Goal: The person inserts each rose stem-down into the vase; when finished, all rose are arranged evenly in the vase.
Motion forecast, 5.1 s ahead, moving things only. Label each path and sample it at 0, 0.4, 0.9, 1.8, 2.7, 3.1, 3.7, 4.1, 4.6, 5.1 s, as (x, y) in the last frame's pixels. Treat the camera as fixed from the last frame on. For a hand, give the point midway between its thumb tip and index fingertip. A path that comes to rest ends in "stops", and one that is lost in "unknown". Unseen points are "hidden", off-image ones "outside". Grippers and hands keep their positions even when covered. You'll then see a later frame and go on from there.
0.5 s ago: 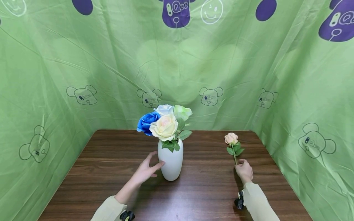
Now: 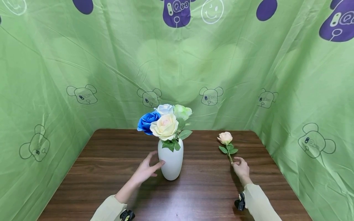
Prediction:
peach rose: (225, 139) (224, 134) (223, 124) (219, 108) (237, 89) (227, 79) (200, 77) (192, 76) (187, 90) (198, 102)
right hand: (234, 162) (230, 158) (222, 152) (213, 143) (213, 120) (201, 118) (187, 123) (184, 122) (180, 131) (182, 132)

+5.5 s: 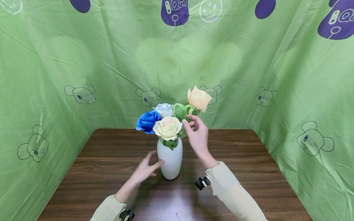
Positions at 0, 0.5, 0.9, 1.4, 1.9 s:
peach rose: (199, 99) (197, 100) (190, 108) (183, 118) (184, 121)
right hand: (184, 119) (184, 118) (180, 126) (180, 138) (180, 141)

